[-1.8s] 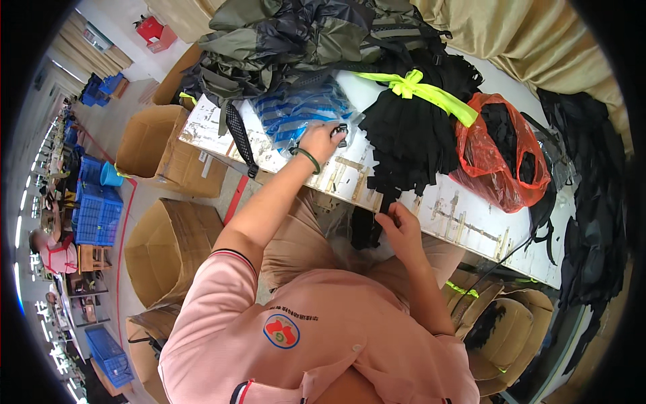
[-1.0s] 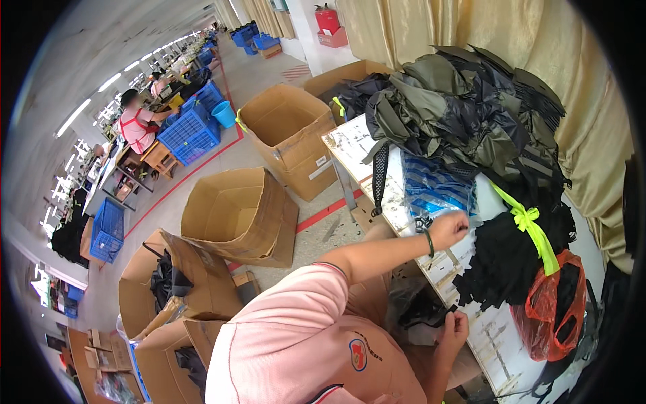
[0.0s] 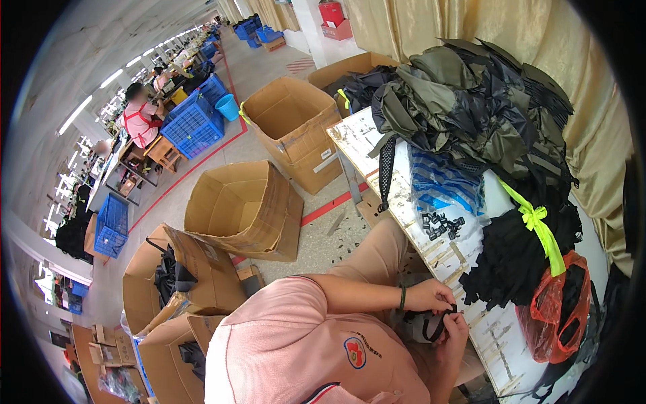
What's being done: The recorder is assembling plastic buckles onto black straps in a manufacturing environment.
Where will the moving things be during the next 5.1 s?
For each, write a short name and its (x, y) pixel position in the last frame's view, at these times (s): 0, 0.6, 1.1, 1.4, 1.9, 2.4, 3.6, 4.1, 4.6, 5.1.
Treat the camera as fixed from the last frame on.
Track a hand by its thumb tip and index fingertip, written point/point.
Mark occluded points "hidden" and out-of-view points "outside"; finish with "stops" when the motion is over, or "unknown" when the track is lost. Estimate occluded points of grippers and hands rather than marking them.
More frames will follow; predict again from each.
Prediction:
black webbing strap: (437, 331) (442, 327) (443, 333) (444, 306) (444, 314) (436, 326) (443, 321) (420, 329) (410, 321) (399, 323)
left hand: (449, 309)/(452, 310) (450, 309)/(453, 306) (448, 317)/(450, 313) (446, 297)/(446, 301) (443, 296)/(446, 292) (439, 307)/(444, 302) (425, 333)/(432, 329) (443, 316)/(445, 325) (441, 318)/(440, 322) (439, 313)/(434, 321)
right hand: (450, 316)/(451, 321) (458, 313)/(457, 318) (460, 320)/(462, 321) (444, 321)/(449, 318) (446, 316)/(448, 319) (442, 319)/(443, 323) (460, 317)/(459, 318) (454, 319)/(458, 314) (449, 323)/(454, 316) (490, 305)/(495, 309)

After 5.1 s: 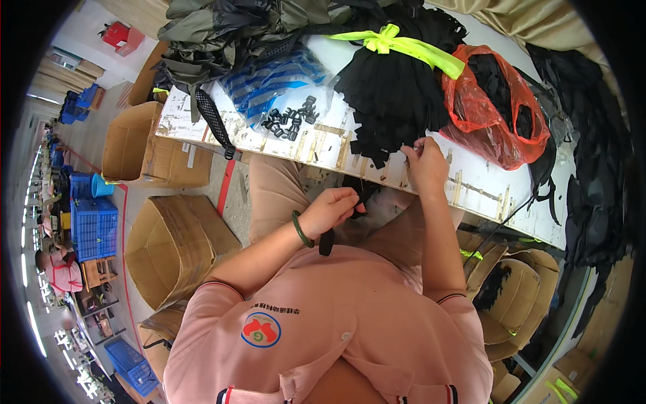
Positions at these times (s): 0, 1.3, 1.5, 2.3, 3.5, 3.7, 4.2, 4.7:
black webbing strap: (328, 238) (329, 244) (326, 241) (348, 196) (344, 213) (348, 217) (354, 210) (371, 212)
small black elastic loop: (417, 149) (361, 204) (360, 200) (365, 186) (365, 203) (368, 199) (369, 201) hidden
left hand: (358, 199)/(360, 209) (359, 207)/(361, 207) (358, 202)/(360, 203) (360, 192)/(362, 185) (362, 201)/(366, 197) (364, 200)/(370, 195) (363, 202)/(359, 199) (369, 218)/(369, 219)
right hand: (411, 150)/(420, 151) (373, 206)/(368, 199) (370, 203)/(367, 196) (366, 200)/(370, 193) (370, 212)/(375, 207) (370, 211)/(375, 205) (378, 203)/(383, 202) (384, 216)/(390, 211)

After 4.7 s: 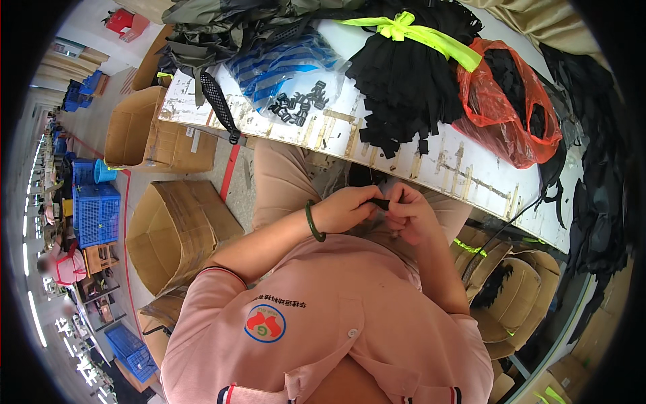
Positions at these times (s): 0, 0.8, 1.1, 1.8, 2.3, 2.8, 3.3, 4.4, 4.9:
black webbing strap: hidden (408, 147) (392, 170) (376, 184) (365, 193) (369, 197) (377, 214) (376, 188) (354, 226)
black plastic buckle: hidden hidden hidden (300, 116) (366, 165) (370, 171) (348, 168) hidden hidden
left hand: (377, 209)/(377, 210) (381, 182)/(385, 176) (382, 187)/(379, 189) (305, 125)/(303, 115) (361, 169)/(366, 160) (359, 176)/(362, 173) (346, 167)/(346, 164) (366, 217)/(367, 209) (370, 196)/(382, 204)
right hand: (392, 208)/(399, 203) (403, 162)/(408, 168) (397, 159)/(395, 164) (373, 182)/(379, 182) (370, 173)/(371, 179) (380, 174)/(379, 173) (413, 232)/(421, 231) (393, 177)/(393, 179) (388, 178)/(388, 179)

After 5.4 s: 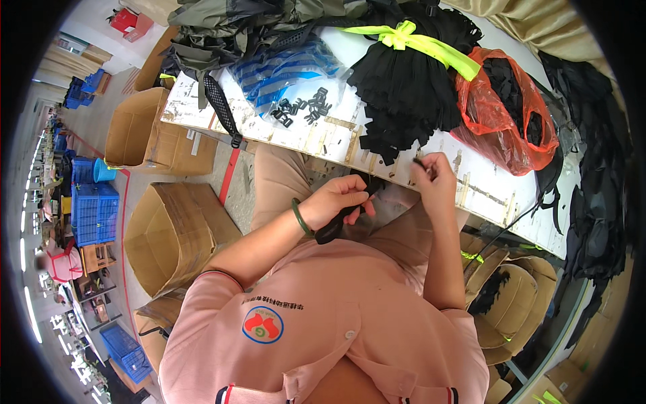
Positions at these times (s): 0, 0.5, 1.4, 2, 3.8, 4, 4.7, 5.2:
black webbing strap: (332, 228) (323, 235) (356, 190) (362, 188) hidden (376, 204) hidden hidden
small black elastic loop: (419, 163) (370, 198) (373, 182) (379, 182) hidden hidden hidden hidden
black webbing strap: hidden hidden hidden hidden hidden hidden (450, 135) (387, 176)
left hand: (369, 198)/(367, 199) (368, 203)/(367, 203) (367, 189)/(371, 182) (371, 187)/(373, 181) (377, 209)/(372, 206) (374, 213)/(370, 211) (374, 205)/(374, 196) (380, 189)/(387, 195)
right hand: (416, 169)/(424, 169) (391, 204)/(380, 196) (376, 196)/(378, 191) (386, 189)/(385, 188) (384, 203)/(388, 202) (393, 202)/(395, 203) (444, 131)/(449, 133) (404, 164)/(397, 164)

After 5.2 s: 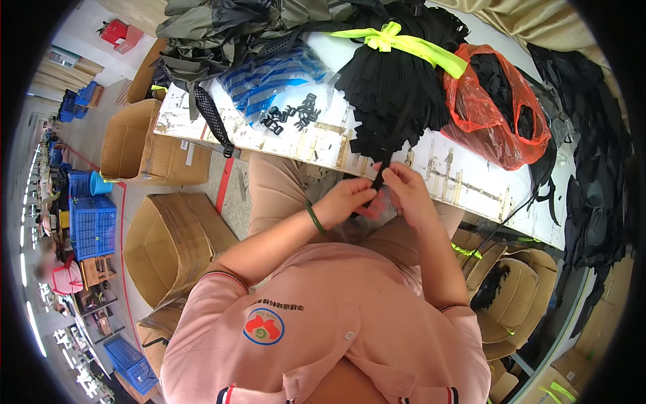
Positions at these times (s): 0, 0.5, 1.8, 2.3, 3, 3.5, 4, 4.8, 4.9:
black webbing strap: (380, 179) (373, 188) (355, 202) (367, 226) (357, 219) (365, 206) (334, 234) (324, 237) (325, 237)
black plastic buckle: hidden (297, 121) (351, 185) (341, 179) (359, 190) hidden hidden hidden hidden
left hand: (374, 193)/(381, 197) (309, 127)/(299, 121) (345, 186)/(350, 190) (338, 176)/(336, 176) (356, 207)/(354, 199) (356, 221)/(359, 215) (362, 200)/(364, 204) (358, 201)/(358, 204) (358, 201)/(358, 205)
right hand: (396, 166)/(389, 166) (376, 181)/(380, 179) (362, 196)/(365, 192) (382, 220)/(385, 219) (371, 193)/(371, 195) (382, 186)/(386, 187) (385, 163)/(390, 157) (391, 156)/(394, 153) (390, 157)/(393, 155)

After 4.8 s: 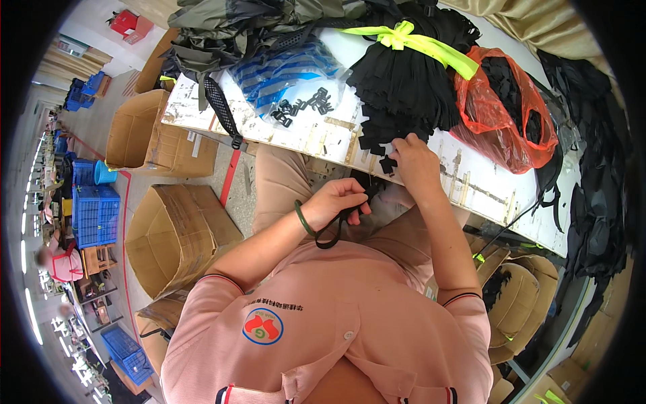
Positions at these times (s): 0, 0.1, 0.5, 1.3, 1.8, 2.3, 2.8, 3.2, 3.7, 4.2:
black webbing strap: (330, 232) (331, 232) (331, 230) (330, 236) (335, 235) (343, 224) (370, 181) (368, 181) (384, 188) (377, 186)
small black elastic loop: hidden hidden (390, 161) (369, 193) (373, 199) (377, 179) (380, 177) (382, 176) (389, 187) (382, 189)
left hand: (365, 197)/(365, 200) (365, 197)/(365, 201) (365, 194)/(362, 199) (368, 199)/(369, 198) (372, 203)/(373, 202) (373, 185)/(373, 179) (377, 183)/(379, 176) (375, 182)/(375, 175) (380, 193)/(384, 188) (379, 204)/(372, 199)
right hand: (399, 154)/(402, 150) (398, 155)/(401, 152) (394, 159)/(397, 154) (384, 195)/(378, 190) (381, 202)/(378, 197) (394, 180)/(394, 176) (380, 190)/(382, 186) (385, 181)/(384, 185) (396, 185)/(397, 192) (387, 200)/(392, 198)

